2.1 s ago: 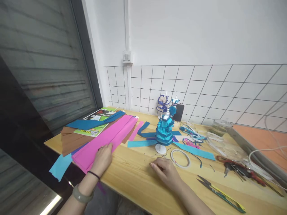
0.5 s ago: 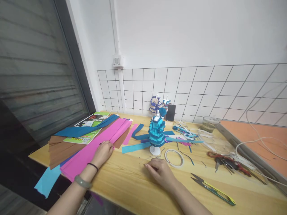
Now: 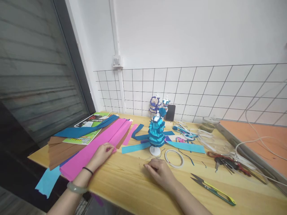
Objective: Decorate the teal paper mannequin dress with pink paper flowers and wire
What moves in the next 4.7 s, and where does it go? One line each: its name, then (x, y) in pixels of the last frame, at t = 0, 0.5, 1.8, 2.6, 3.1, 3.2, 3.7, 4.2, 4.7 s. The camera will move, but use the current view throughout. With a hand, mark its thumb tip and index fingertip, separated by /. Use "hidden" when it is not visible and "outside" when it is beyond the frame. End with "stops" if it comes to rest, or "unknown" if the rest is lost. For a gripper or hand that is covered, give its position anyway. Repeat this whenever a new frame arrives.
pink paper flower: hidden hidden (142, 160) (139, 163) (157, 169) (158, 169) (159, 169) (161, 172) (160, 173)
pink paper flower: (114, 150) (138, 163) (145, 168) (145, 169) (163, 173) (165, 173) (167, 172) (170, 174) (169, 177)
yellow-handled thread snips: (213, 189) (213, 189) (213, 189) (213, 190) (213, 190) (208, 193) (174, 209) (173, 204) (170, 198)
left hand: (115, 148)/(115, 152) (138, 161)/(139, 164) (140, 157)/(139, 158) (143, 163)/(137, 157) (158, 170)/(152, 162) (161, 171)/(153, 162) (162, 171)/(154, 161) (164, 174)/(156, 166) (165, 174)/(156, 168)
right hand: (146, 165)/(149, 174) (144, 164)/(143, 158) (147, 166)/(146, 155) (183, 177)/(176, 173) (222, 202)/(211, 190) (213, 198)/(204, 190) (174, 205)/(169, 213) (172, 195)/(166, 203) (170, 191)/(165, 198)

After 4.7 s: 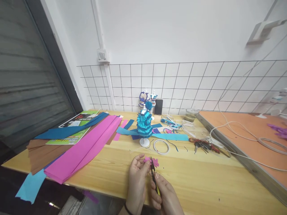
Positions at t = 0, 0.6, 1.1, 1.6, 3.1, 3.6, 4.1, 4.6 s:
pink paper flower: (147, 160) (147, 160) (146, 160) (140, 159) (148, 150) (143, 138) stops
pink paper flower: (156, 162) (156, 162) (154, 161) (147, 172) stops
yellow-handled thread snips: (155, 179) (154, 177) (153, 176) (157, 175) (170, 164) stops
left hand: (151, 160)/(144, 156) (151, 161)/(144, 157) (150, 161)/(143, 157) (142, 159)/(137, 155) (141, 141)/(143, 142) (141, 138)/(143, 138) (140, 138)/(143, 138) (137, 135)/(143, 136)
right hand: (156, 173)/(152, 180) (156, 172)/(151, 178) (155, 171)/(150, 176) (157, 170)/(154, 175) (150, 148)/(152, 139) (145, 136)/(153, 129) stops

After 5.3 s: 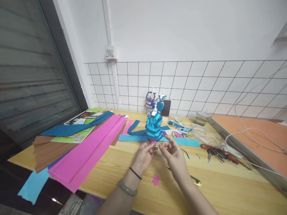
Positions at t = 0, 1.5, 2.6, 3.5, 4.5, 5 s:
pink paper flower: (156, 180) (166, 165) (164, 165) (119, 158) (109, 152) (109, 152)
left hand: (154, 144)/(154, 142) (168, 162)/(165, 168) (171, 168)/(166, 160) (122, 157)/(120, 161) (97, 157)/(99, 151) (95, 159)/(100, 155)
right hand: (161, 145)/(165, 135) (171, 164)/(170, 151) (168, 162)/(170, 151) (171, 165)/(168, 156) (170, 167)/(166, 159) (169, 168)/(165, 162)

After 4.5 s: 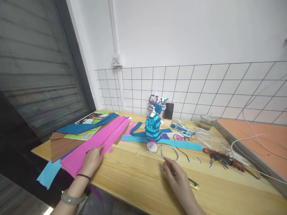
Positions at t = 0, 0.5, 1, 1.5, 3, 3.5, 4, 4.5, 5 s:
pink paper flower: (152, 142) (152, 142) (152, 142) (152, 142) (152, 142) (150, 142) (141, 138) stops
left hand: (101, 153)/(103, 148) (99, 154)/(104, 151) (106, 152)/(111, 150) (105, 152)/(110, 149) (146, 119)/(145, 116) (155, 115)/(154, 112) (153, 117)/(154, 111) (144, 130)/(139, 129) (157, 144)/(151, 146)
right hand: (166, 166)/(163, 159) (165, 167)/(162, 162) (164, 168)/(161, 163) (164, 168)/(160, 165) stops

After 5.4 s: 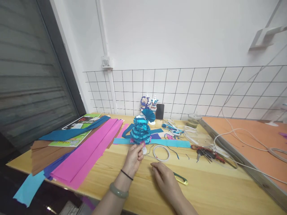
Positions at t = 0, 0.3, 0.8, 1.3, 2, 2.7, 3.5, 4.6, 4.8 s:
pink paper flower: hidden hidden hidden hidden hidden hidden (97, 152) (152, 165) (152, 164)
left hand: (145, 144)/(140, 148) (145, 144)/(141, 148) (145, 144)/(140, 149) (144, 148)/(141, 150) (124, 157)/(126, 160) (99, 158)/(102, 158) (99, 149)/(98, 153) (152, 162)/(154, 165) (147, 155)/(147, 159)
right hand: (154, 168)/(150, 167) (155, 168)/(150, 167) (154, 168)/(150, 167) (153, 169)/(150, 166) (152, 169)/(157, 182) (151, 172)/(157, 184) (150, 172)/(157, 183) (153, 164)/(153, 157) (153, 163)/(154, 157)

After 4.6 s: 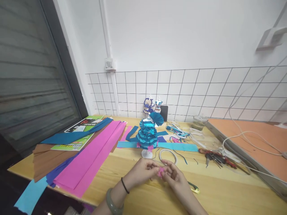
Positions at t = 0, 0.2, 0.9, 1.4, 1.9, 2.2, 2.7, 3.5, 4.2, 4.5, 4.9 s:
pink paper flower: (161, 172) (161, 170) (157, 171) (153, 169) (152, 183) stops
white tape strip: hidden hidden hidden hidden hidden hidden (153, 169) (148, 175) (145, 177) (145, 174) (146, 175)
left hand: (161, 168)/(163, 172) (155, 161)/(155, 165) (156, 171)/(157, 172) (153, 168)/(152, 175) (150, 163)/(147, 175) (147, 158)/(146, 162) (154, 163)/(153, 164) (155, 168)/(154, 167) (157, 171)/(155, 170) (156, 168)/(155, 167) (156, 168)/(155, 166)
right hand: (162, 171)/(161, 162) (162, 169)/(162, 162) (162, 170)/(162, 163) (169, 163)/(167, 161) (160, 160)/(157, 162) (160, 162)/(159, 165) (161, 160)/(161, 163) (158, 159)/(157, 151) (156, 162)/(154, 166) stops

